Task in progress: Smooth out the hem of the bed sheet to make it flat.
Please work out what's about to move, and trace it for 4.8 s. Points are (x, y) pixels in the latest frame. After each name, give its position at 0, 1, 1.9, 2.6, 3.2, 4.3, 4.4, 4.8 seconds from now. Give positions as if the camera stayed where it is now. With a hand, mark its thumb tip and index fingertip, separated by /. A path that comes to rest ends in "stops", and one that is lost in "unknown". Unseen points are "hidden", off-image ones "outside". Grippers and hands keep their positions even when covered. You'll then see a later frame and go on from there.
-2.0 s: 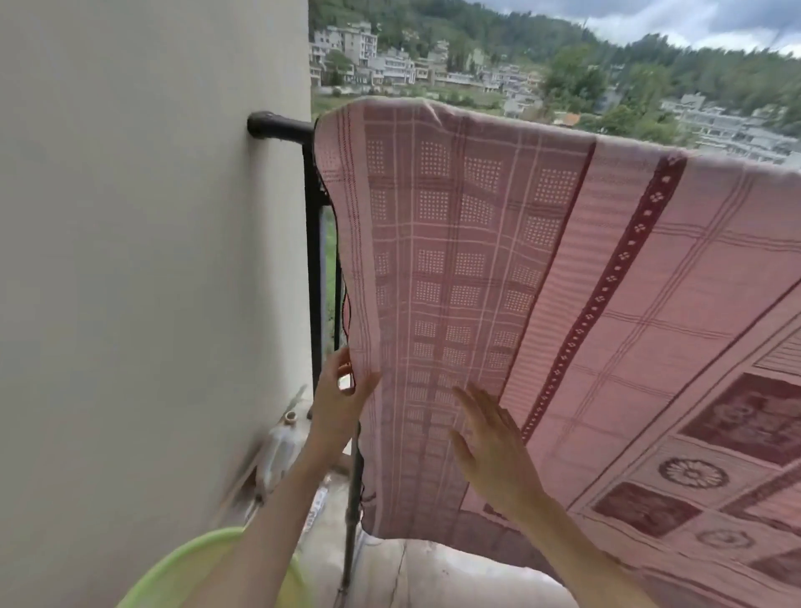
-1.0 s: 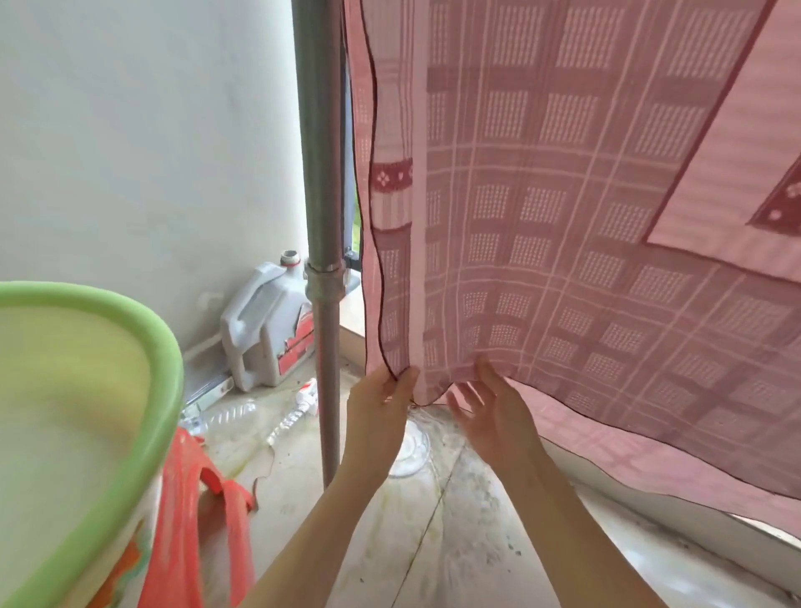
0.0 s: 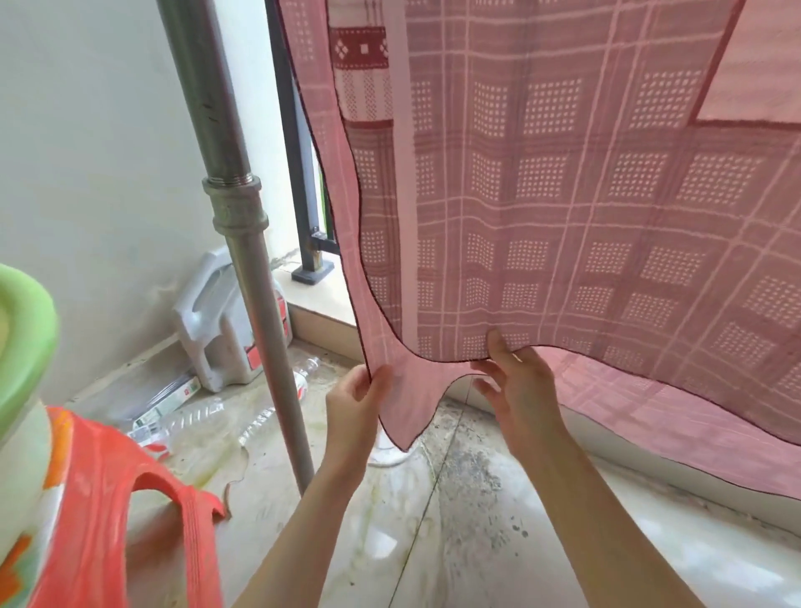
pink patterned bed sheet: (563, 201) (512, 273) (506, 281) (501, 299) (523, 323) (507, 306) (503, 298) (496, 299)
left hand: (388, 368)/(393, 383) (307, 398)/(292, 383) (306, 421)/(314, 417) (318, 436)/(325, 439) (294, 416)/(296, 423) (261, 421)/(260, 430) (259, 421)/(262, 431) (263, 433)/(268, 438)
right hand: (485, 332)/(484, 336) (405, 424)/(404, 415) (371, 430)/(355, 429) (348, 445)/(342, 435) (444, 496)/(443, 474) (582, 452)/(572, 442) (581, 441)/(564, 429) (576, 435)/(577, 431)

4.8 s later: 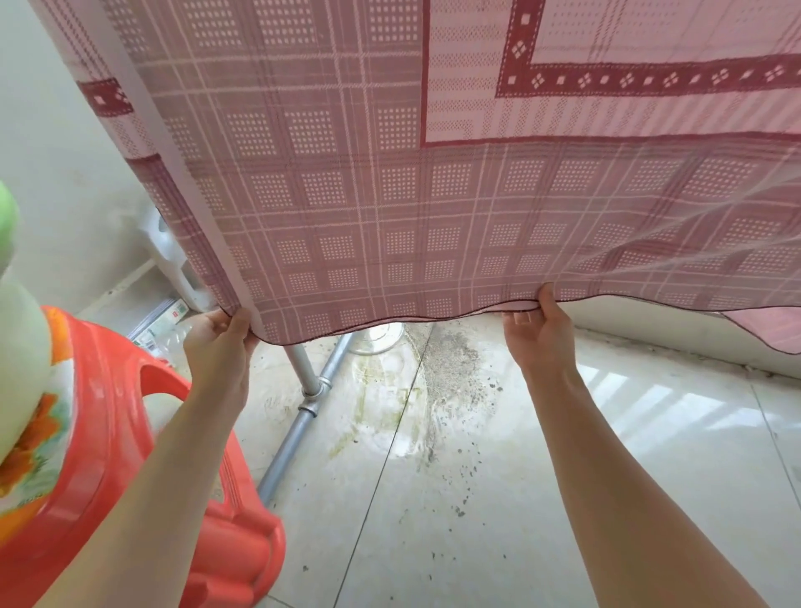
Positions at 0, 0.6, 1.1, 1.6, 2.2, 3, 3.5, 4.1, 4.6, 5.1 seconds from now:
pink patterned bed sheet: (451, 157) (475, 146) (524, 140) (532, 144) (477, 164) (502, 155) (526, 143) (744, 148) outside (790, 198)
left hand: (249, 312)/(253, 313) (255, 306)/(267, 306) (338, 296)/(337, 295) (314, 288)/(321, 269) (304, 323)/(307, 316) (300, 324)/(302, 311) (315, 311)/(308, 306) (624, 345)/(621, 350) (562, 347)/(562, 354) (567, 350)/(570, 353)
right hand: (534, 282)/(533, 278) (559, 304)/(562, 303) (576, 302)/(579, 301) (624, 294)/(617, 292) (592, 303)/(595, 305) (595, 316)/(600, 302) (605, 331)/(615, 321) (640, 360)/(661, 354) outside outside

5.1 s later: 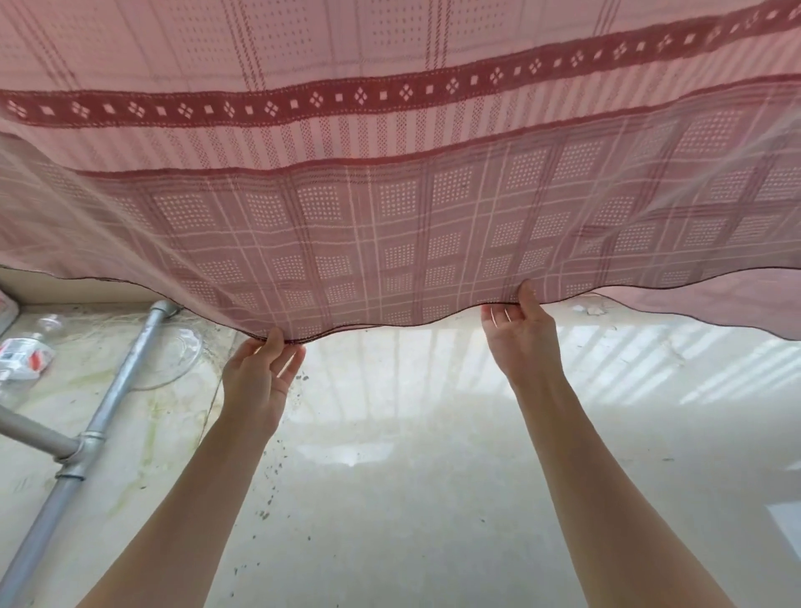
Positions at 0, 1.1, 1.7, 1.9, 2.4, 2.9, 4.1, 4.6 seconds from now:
pink patterned bed sheet: (400, 157) (408, 162) (411, 160) (433, 153) (466, 147) (539, 164) (636, 178) (631, 159)
left hand: (282, 331)/(277, 333) (285, 334)/(281, 325) (281, 319)/(275, 322) (271, 326)/(262, 327) (282, 341)/(279, 340) (433, 324)/(458, 309) (502, 314)/(508, 310) (491, 323)/(498, 321)
right hand: (514, 281)/(507, 276) (515, 320)/(521, 317) (504, 299)/(499, 287) (509, 318)/(502, 299) (553, 333)/(544, 320) (579, 339)/(574, 334) (735, 288)/(722, 285) (707, 265)/(699, 252)

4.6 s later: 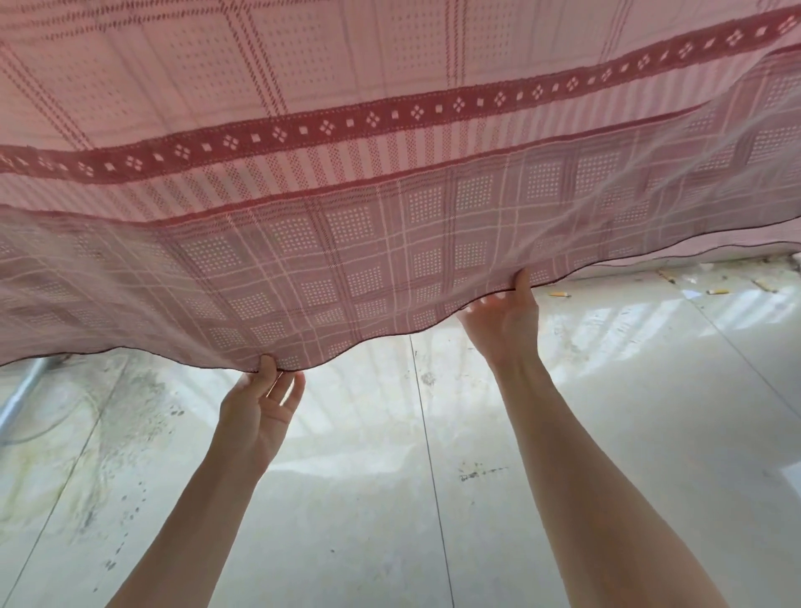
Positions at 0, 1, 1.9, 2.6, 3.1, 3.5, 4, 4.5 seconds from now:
pink patterned bed sheet: (388, 163) (425, 160) (453, 156) (483, 161) (479, 158) (491, 166) (492, 153) (481, 138)
left hand: (272, 353)/(274, 351) (270, 346)/(275, 340) (264, 342)/(266, 337) (284, 347)/(283, 332) (286, 350)/(283, 337) (290, 348)/(288, 339) (283, 347)/(279, 336) (290, 349)/(288, 338)
right hand: (514, 262)/(496, 251) (626, 295)/(572, 269) (581, 297)/(586, 273) (699, 319)/(651, 326) (643, 303)/(643, 291) (637, 311)/(630, 297) (622, 314)/(618, 306) (640, 328)/(647, 323)

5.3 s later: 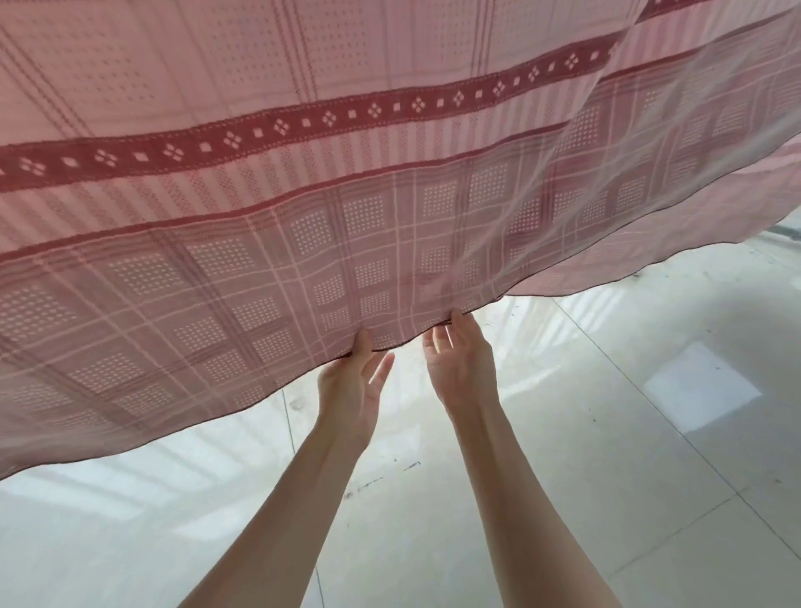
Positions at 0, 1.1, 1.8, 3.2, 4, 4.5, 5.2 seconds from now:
pink patterned bed sheet: (382, 176) (397, 115) (451, 125) (522, 114) (540, 107) (562, 95) (562, 94)
left hand: (372, 330)/(372, 321) (316, 308)/(312, 298) (345, 313)/(342, 301) (464, 295)/(460, 285) (470, 305)/(470, 298) (450, 304)/(446, 298) (445, 307)/(444, 301)
right hand: (449, 313)/(444, 302) (527, 275)/(519, 273) (539, 273)/(530, 265) (631, 226)/(601, 231) (614, 252)/(608, 240) (685, 234)/(705, 233) (649, 229)/(642, 223)

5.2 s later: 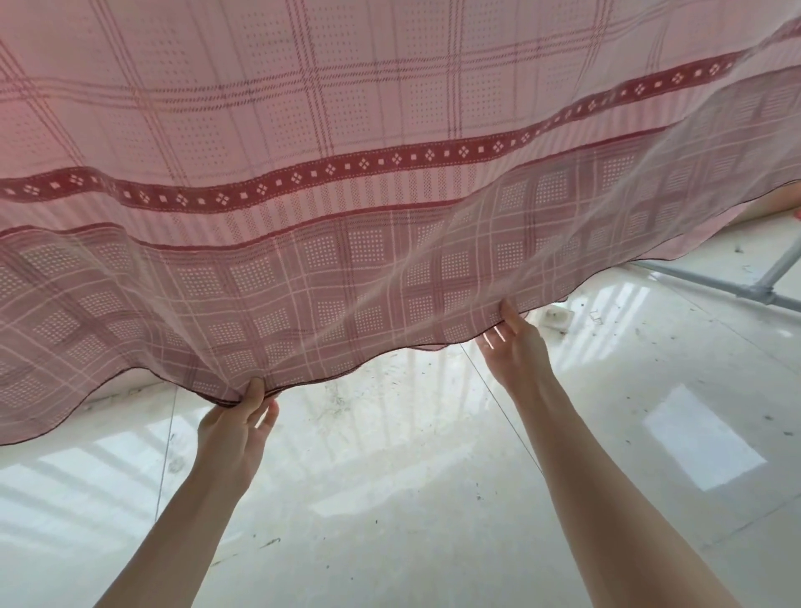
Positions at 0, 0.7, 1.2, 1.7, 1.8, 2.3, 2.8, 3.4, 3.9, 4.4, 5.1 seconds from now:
pink patterned bed sheet: (376, 176) (386, 187) (442, 183) (469, 199) (472, 192) (479, 190) (484, 196) (474, 163) (482, 150) (600, 170) (632, 151)
left hand: (265, 382)/(256, 378) (270, 375)/(259, 369) (450, 335)/(454, 340) (422, 363)/(422, 365) (403, 360)/(402, 361) (414, 353)/(412, 353) (442, 341)/(435, 348) (404, 346)/(399, 341) (410, 345)/(410, 338) (581, 308)/(577, 303) (630, 292)/(626, 288)
right hand: (494, 301)/(490, 295) (497, 339)/(496, 327) (498, 362)/(491, 352) (544, 330)/(537, 323) (569, 312)/(562, 306) (605, 311)/(605, 309) (631, 302)/(633, 299) (600, 317)/(599, 313) (615, 342)/(621, 340) (632, 315)/(643, 314) (670, 261)/(640, 261)

